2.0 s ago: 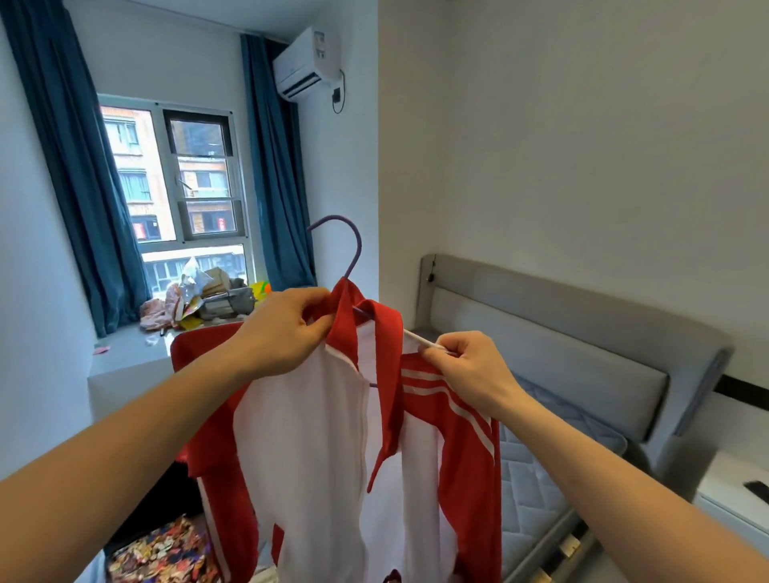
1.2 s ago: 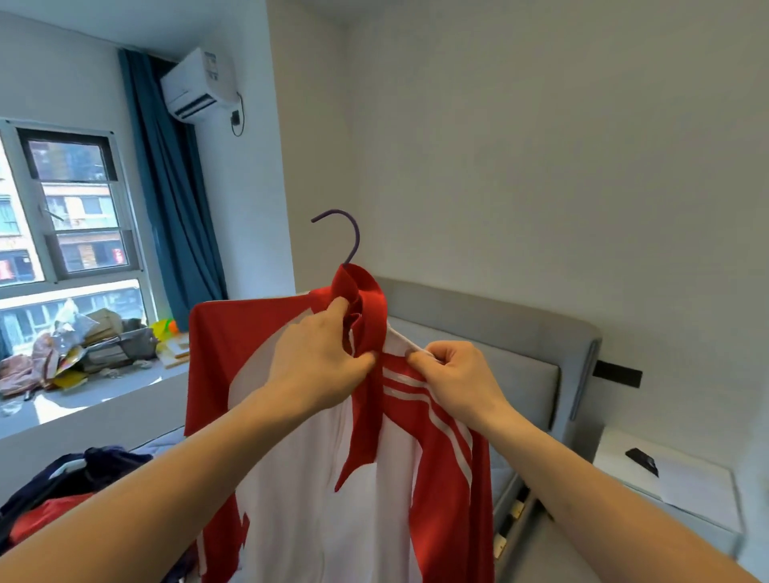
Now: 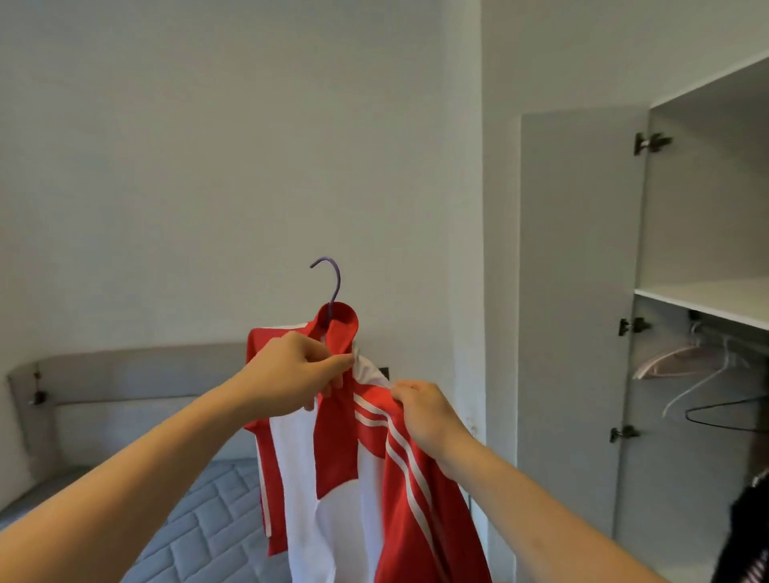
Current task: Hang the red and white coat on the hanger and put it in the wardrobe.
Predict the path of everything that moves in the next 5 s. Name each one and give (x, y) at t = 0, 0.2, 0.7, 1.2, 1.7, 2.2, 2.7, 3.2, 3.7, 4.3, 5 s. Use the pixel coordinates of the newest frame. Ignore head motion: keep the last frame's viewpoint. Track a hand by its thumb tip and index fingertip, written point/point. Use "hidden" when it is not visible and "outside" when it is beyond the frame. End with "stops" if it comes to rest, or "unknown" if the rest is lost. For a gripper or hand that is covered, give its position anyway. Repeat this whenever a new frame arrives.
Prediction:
red and white coat: (358, 451) (372, 452) (419, 477) (554, 435) (629, 439) (715, 458) (763, 458) (733, 462) (733, 462) (733, 462) hidden
purple hanger: (333, 301) (371, 292) (446, 318) (596, 329) (723, 352) outside outside outside outside outside hidden
black wire hanger: (733, 414) (733, 414) (733, 414) (733, 414) (733, 414) (733, 414) (733, 414) (733, 414) (755, 388) (662, 403) (389, 485)
left hand: (350, 352)/(332, 387) (378, 357)/(371, 386) (435, 380)/(431, 394) (512, 352)/(510, 356) (567, 324)/(566, 326) (613, 321)/(613, 323) (638, 307)/(637, 306) (631, 319)/(630, 318) (587, 327)/(587, 327) (505, 362)/(506, 361) (321, 526)/(319, 526)
right hand: (398, 392)/(400, 412) (400, 381)/(395, 405) (407, 398)/(408, 387) (530, 388)/(533, 392) (641, 396)/(637, 394) (735, 409)/(736, 412) outside (722, 386)/(759, 404) (722, 404)/(719, 406) (640, 433)/(633, 431) (402, 491)/(394, 500)

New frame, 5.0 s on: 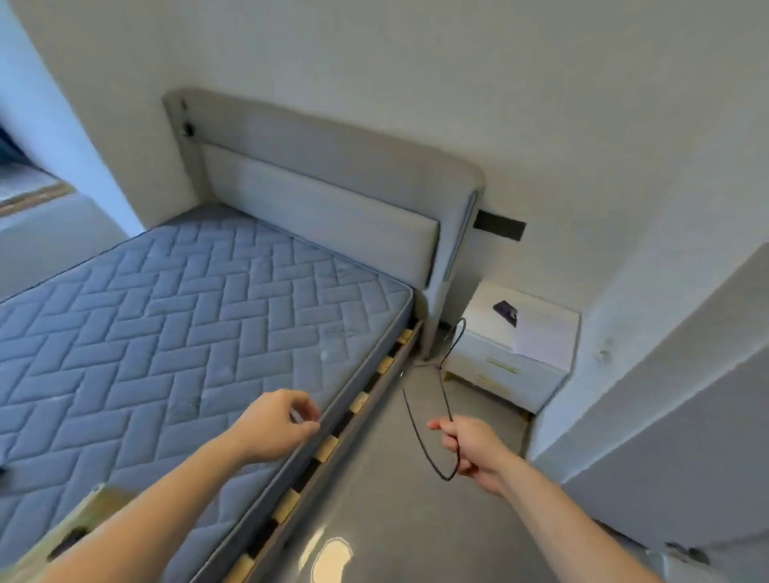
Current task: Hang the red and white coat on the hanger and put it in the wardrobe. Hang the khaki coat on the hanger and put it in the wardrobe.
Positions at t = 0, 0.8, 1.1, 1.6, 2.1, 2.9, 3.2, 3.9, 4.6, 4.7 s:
black wire hanger: (433, 409) outside outside outside outside hidden hidden hidden hidden hidden
khaki and black coat: (66, 535) (66, 535) (66, 535) (66, 535) outside outside hidden hidden hidden hidden
left hand: (320, 425)/(320, 421) outside outside outside outside unknown
right hand: (447, 427)/(431, 431) outside outside outside outside unknown

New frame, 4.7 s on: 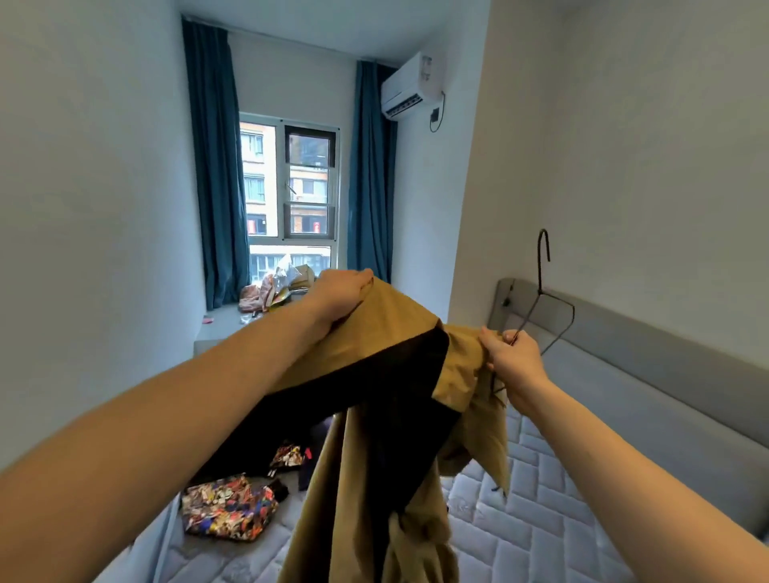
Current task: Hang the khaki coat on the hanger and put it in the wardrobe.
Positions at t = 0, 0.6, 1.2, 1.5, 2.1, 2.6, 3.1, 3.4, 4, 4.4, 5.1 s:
black wire hanger: (541, 319) (471, 388) (463, 303) (469, 318) (468, 315) (465, 331) (455, 348) (481, 291) (488, 317) (517, 299) (516, 297)
khaki and black coat: (379, 421) (344, 405) (401, 467) (436, 479) (405, 462) (358, 440) (355, 425) (369, 427) (417, 454) (421, 455) (412, 453)
left hand: (368, 269)/(375, 285) (374, 242)/(377, 242) (392, 369)/(372, 367) (443, 436)/(403, 398) (415, 389)/(411, 388) (359, 323)/(364, 327) (361, 296)/(363, 306) (345, 315)/(332, 333) (475, 478)/(421, 429) (443, 416)/(390, 367) (411, 418)/(386, 401)
right hand: (480, 327)/(499, 341) (384, 432)/(414, 434) (414, 349)/(435, 340) (417, 355)/(436, 350) (425, 351)/(448, 350) (446, 341)/(451, 352) (403, 377)/(432, 384) (433, 333)/(453, 340) (428, 339)/(445, 344) (456, 320)/(463, 326) (449, 317)/(457, 325)

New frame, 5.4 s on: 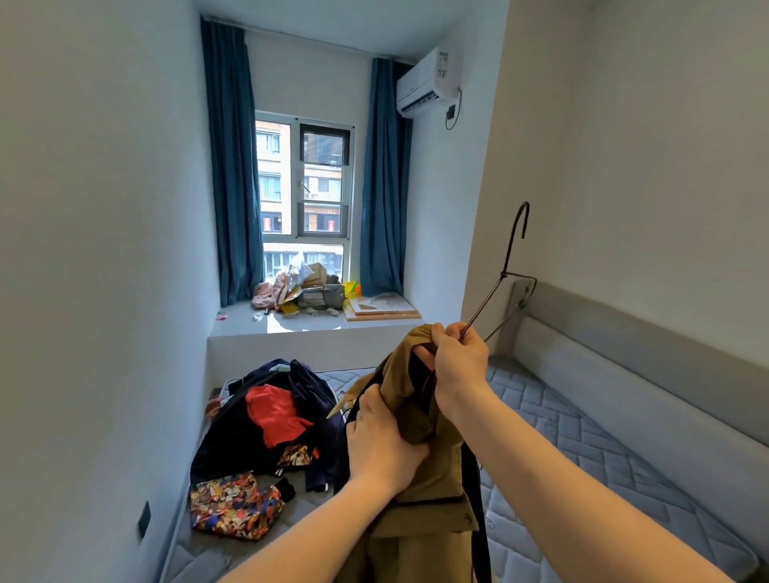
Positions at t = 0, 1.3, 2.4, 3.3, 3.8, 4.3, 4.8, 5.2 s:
black wire hanger: (500, 301) (509, 344) (385, 395) (418, 375) (454, 343) (420, 358) (406, 305) (412, 265)
khaki and black coat: (421, 469) (351, 460) (286, 440) (322, 429) (335, 417) (372, 414) (411, 414) (410, 396)
left hand: (431, 434)/(384, 391) (354, 297)/(352, 320) (334, 275)/(325, 293) (349, 311)/(345, 317) (370, 272)/(356, 288) (337, 303)/(326, 312) (329, 300)/(326, 312) (320, 280)/(316, 272)
right hand: (438, 328)/(444, 336) (479, 370)/(502, 378) (444, 395)/(430, 411) (459, 393)/(481, 437) (380, 452)/(386, 439) (489, 343)/(491, 363) (441, 288)/(440, 302) (465, 318)/(471, 298)

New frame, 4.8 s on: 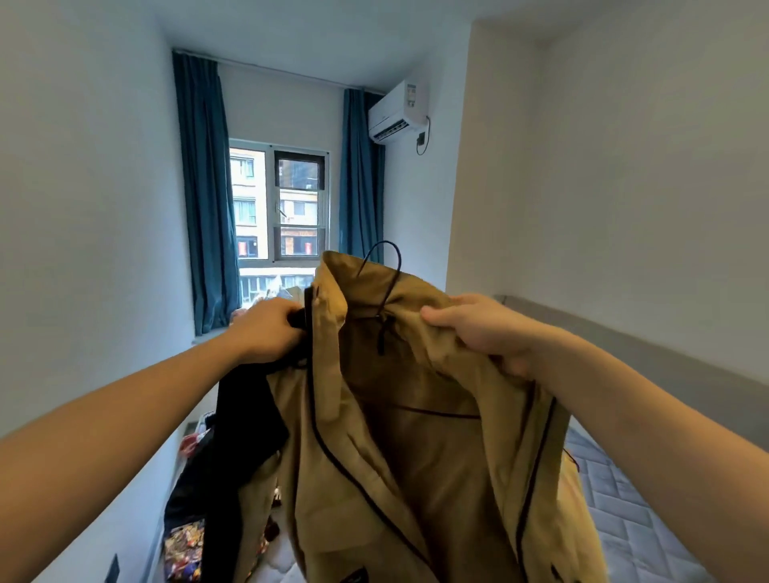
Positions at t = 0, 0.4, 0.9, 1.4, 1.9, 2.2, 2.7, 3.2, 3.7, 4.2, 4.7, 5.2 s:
black wire hanger: (387, 331) (391, 290) (412, 295) (469, 320) (687, 351) outside outside outside hidden hidden hidden hidden
khaki and black coat: (396, 439) (394, 420) (388, 424) (450, 463) (651, 501) outside outside outside outside hidden hidden hidden
left hand: (310, 330)/(308, 341) (301, 309)/(296, 302) (329, 312)/(328, 305) (438, 335)/(442, 349) (584, 353)/(602, 344) (712, 394)/(737, 392) outside outside outside unknown
right hand: (419, 313)/(419, 327) (443, 341)/(448, 321) (471, 356)/(478, 379) (532, 383)/(543, 406) (756, 437)/outside outside outside outside unknown

